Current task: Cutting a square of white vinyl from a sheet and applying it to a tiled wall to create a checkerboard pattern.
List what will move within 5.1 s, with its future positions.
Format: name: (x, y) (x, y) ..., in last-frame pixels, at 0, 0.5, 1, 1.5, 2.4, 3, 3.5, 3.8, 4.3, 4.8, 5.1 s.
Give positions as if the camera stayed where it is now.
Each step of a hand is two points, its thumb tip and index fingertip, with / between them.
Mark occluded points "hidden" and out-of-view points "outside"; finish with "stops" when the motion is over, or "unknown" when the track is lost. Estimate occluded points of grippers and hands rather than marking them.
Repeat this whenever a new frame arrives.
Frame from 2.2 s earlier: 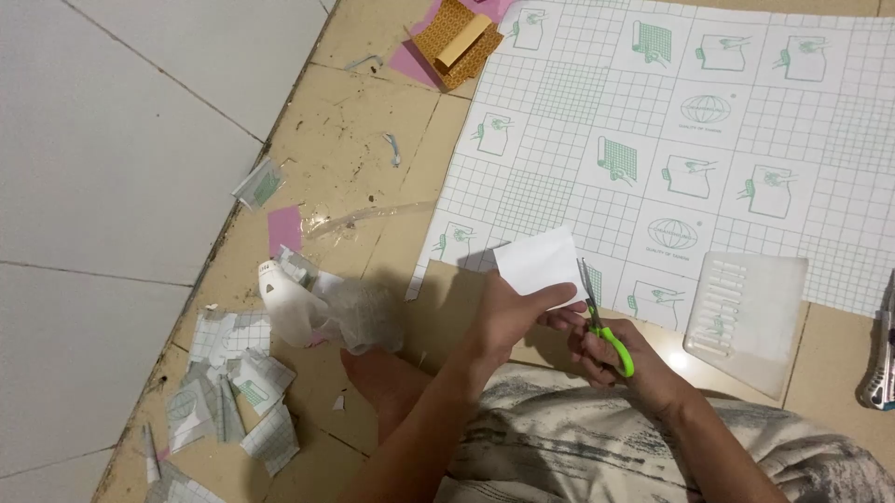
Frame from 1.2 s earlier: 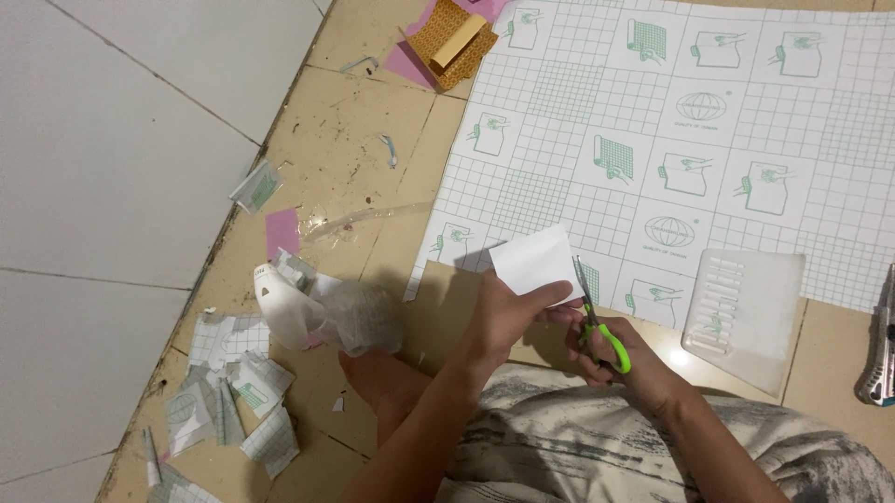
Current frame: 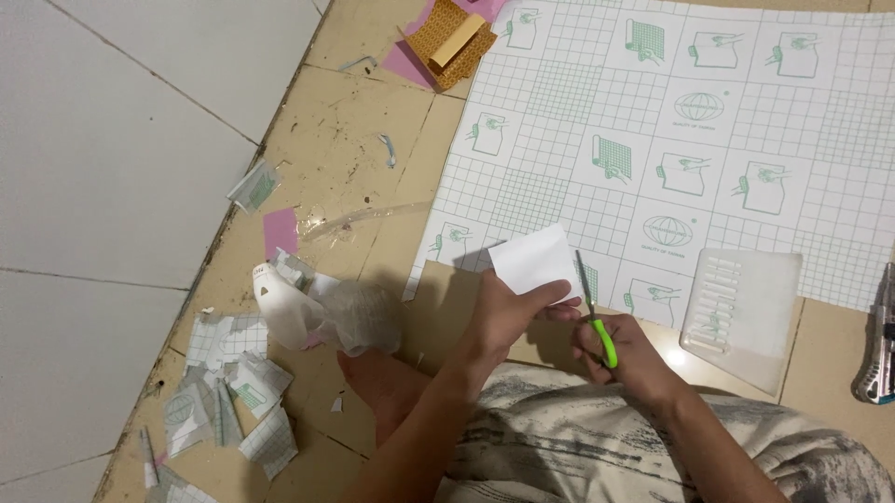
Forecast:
white vinyl square: (537, 267) (541, 267) (545, 275) (550, 280) (550, 280) (551, 279) (550, 279) (548, 278) (563, 296) (565, 302) (553, 289)
green-handled scissors: (592, 310) (595, 312) (595, 315) (597, 314) (598, 312) (597, 310) (595, 310) (606, 306) (634, 289) (635, 295) (602, 307)
left hand: (565, 284)/(558, 276) (563, 279)/(565, 281) (564, 274)/(557, 283) (568, 280)/(561, 282) (576, 282)/(560, 283) (573, 286)/(562, 280) (574, 282)/(564, 280) (568, 277)/(563, 276) (584, 291)/(565, 297) (571, 276)/(557, 303) (558, 263)/(553, 285)
right hand: (579, 323)/(577, 361) (587, 318)/(591, 377) (583, 313)/(579, 365) (590, 314)/(577, 364) (591, 311)/(575, 350) (586, 314)/(575, 351) (579, 317)/(576, 360) (592, 306)/(587, 358) (602, 297)/(601, 305) (592, 305)/(602, 310) (571, 323)/(574, 344)

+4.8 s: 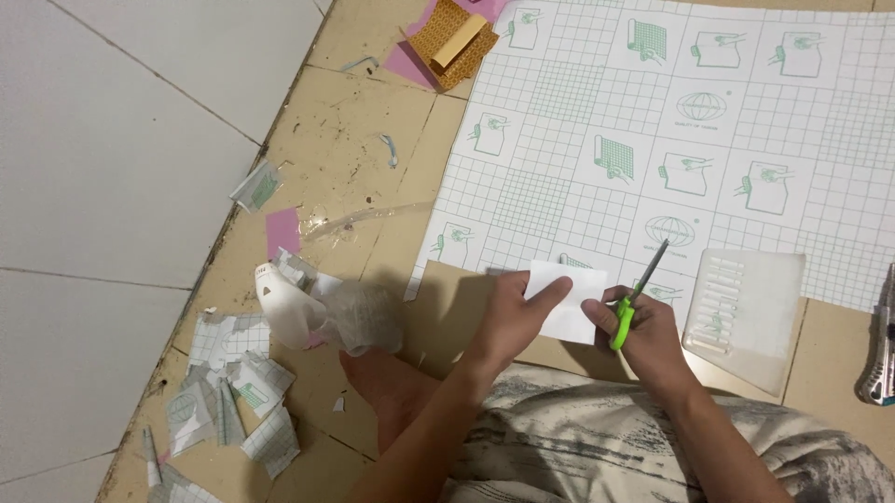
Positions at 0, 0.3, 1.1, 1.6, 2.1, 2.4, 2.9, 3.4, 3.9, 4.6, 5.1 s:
white vinyl square: (565, 300) (552, 287) (546, 285) (546, 286) (546, 284) (548, 285) (548, 285) (548, 284) (553, 289) (551, 287) (546, 290)
green-handled scissors: (635, 293) (602, 306) (592, 315) (592, 313) (594, 314) (594, 313) (594, 311) (605, 303) (599, 307) (598, 307) (605, 299)
left hand: (570, 274)/(557, 302) (558, 262)/(552, 284) (565, 273)/(553, 281) (566, 274)/(554, 279) (564, 272)/(553, 277) (565, 274)/(554, 276) (565, 274)/(555, 277) (565, 272)/(555, 275) (574, 277)/(560, 285) (570, 278)/(557, 277) (561, 280)/(549, 284)
right hand: (592, 304)/(602, 308) (571, 322)/(574, 343) (571, 327)/(586, 359) (574, 320)/(580, 358) (580, 318)/(581, 359) (579, 318)/(583, 358) (577, 320)/(579, 357) (588, 307)/(587, 348) (583, 308)/(596, 363) (582, 308)/(587, 353) (583, 306)/(582, 341)

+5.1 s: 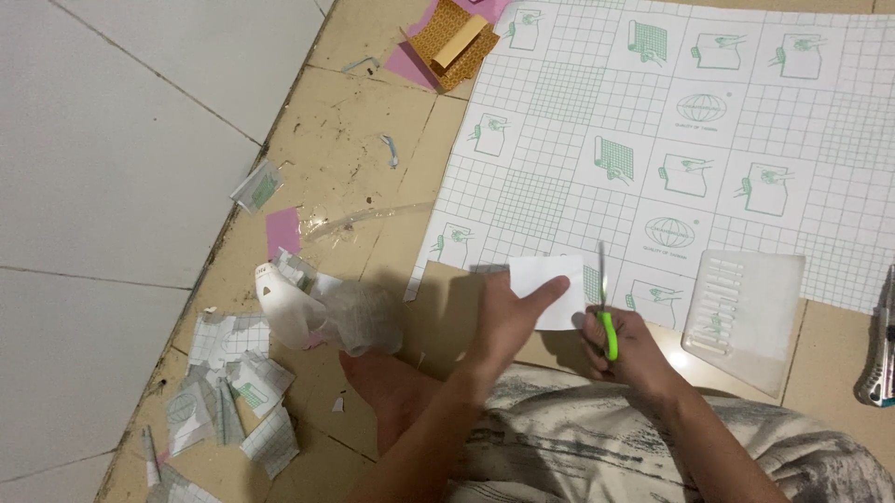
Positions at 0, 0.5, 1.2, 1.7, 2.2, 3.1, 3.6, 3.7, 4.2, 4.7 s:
green-handled scissors: (606, 302) (621, 301) (622, 299) (630, 294) (597, 317) (598, 311) (600, 309) (600, 309) (595, 314) (596, 314)
left hand: (562, 282)/(550, 286) (548, 296)/(532, 269) (563, 297)/(552, 285) (567, 278)/(545, 272) (564, 295)/(556, 282) (563, 288)/(555, 274) (579, 285)/(560, 283) (578, 283)/(559, 282) (564, 286)/(555, 276) (565, 290)/(555, 277)
right hand: (584, 309)/(583, 343) (576, 324)/(586, 297) (576, 329)/(591, 306) (599, 303)/(582, 308) (591, 322)/(595, 374) (592, 316)/(577, 348) (589, 314)/(592, 348) (588, 315)/(592, 350) (588, 322)/(579, 357) (584, 320)/(584, 358)

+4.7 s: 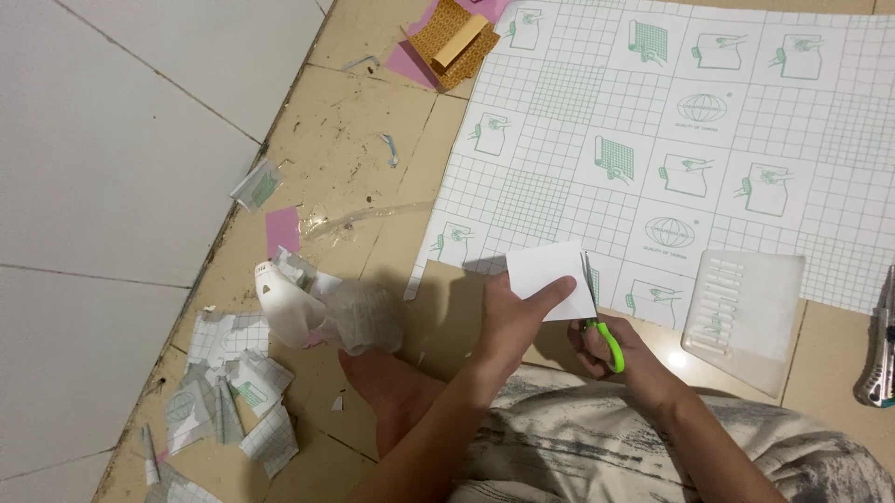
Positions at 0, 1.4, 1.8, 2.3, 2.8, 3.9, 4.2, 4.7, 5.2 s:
white vinyl square: (550, 282) (551, 283) (551, 284) (552, 284) (551, 284) (552, 288) (555, 291) (552, 317) (548, 305)
green-handled scissors: (596, 314) (596, 313) (594, 312) (596, 311) (598, 312) (600, 306) (643, 287) (622, 303) (596, 315)
left hand: (565, 290)/(555, 277) (576, 277)/(557, 298) (575, 274)/(555, 297) (578, 276)/(557, 295) (580, 275)/(560, 290) (583, 277)/(558, 297) (583, 286)/(559, 293) (575, 290)/(560, 278) (557, 281)/(552, 270)
right hand: (584, 320)/(584, 358) (582, 319)/(588, 357) (581, 320)/(586, 357) (575, 317)/(590, 360) (583, 318)/(591, 368) (580, 308)/(583, 357) (606, 294)/(600, 289) (576, 321)/(589, 321) (578, 326)/(564, 347)

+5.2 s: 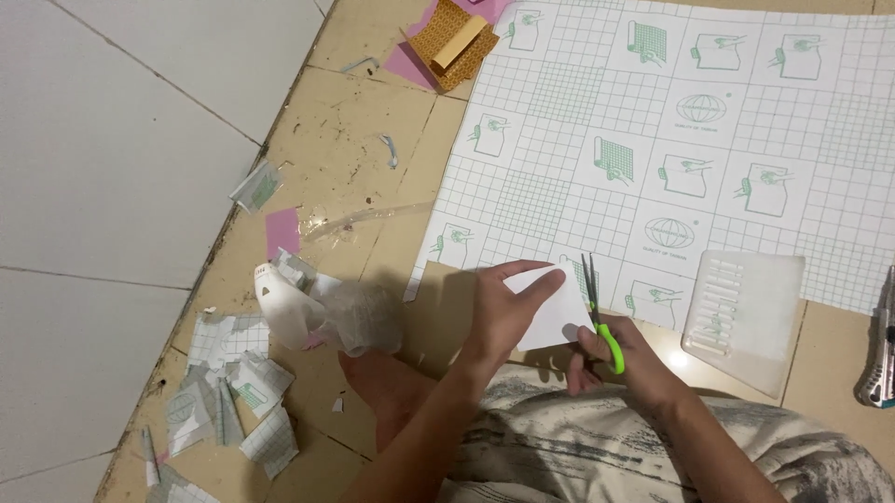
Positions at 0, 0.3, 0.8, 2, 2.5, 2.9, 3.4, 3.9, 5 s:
right hand: (578, 326)/(564, 347) (578, 326)/(575, 362) (575, 332)/(578, 371) (572, 334)/(579, 372) (570, 337)/(576, 375) (579, 324)/(574, 370) (584, 329)/(578, 381) (591, 325)/(572, 368) (587, 326)/(576, 365)

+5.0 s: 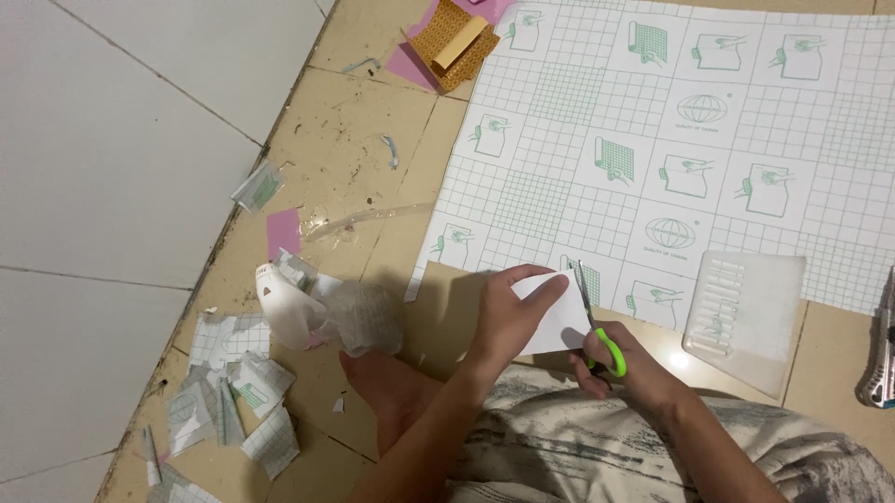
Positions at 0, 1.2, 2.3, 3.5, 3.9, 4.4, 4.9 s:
white vinyl square: (550, 313) (550, 312) (550, 315) (547, 308) (544, 339) (560, 298) (539, 290)
green-handled scissors: (592, 320) (591, 320) (601, 310) (596, 312) (623, 298) (667, 298) (595, 312)
left hand: (560, 286)/(556, 280) (566, 277)/(548, 274) (566, 281)/(549, 278) (562, 275)/(546, 272) (586, 337)/(564, 289) (573, 288)/(561, 282) (563, 275)/(537, 270)
right hand: (588, 327)/(577, 365) (578, 326)/(579, 368) (581, 312)/(594, 364) (577, 321)/(580, 359) (577, 318)/(589, 302) (599, 301)/(619, 296) (577, 320)/(559, 340)

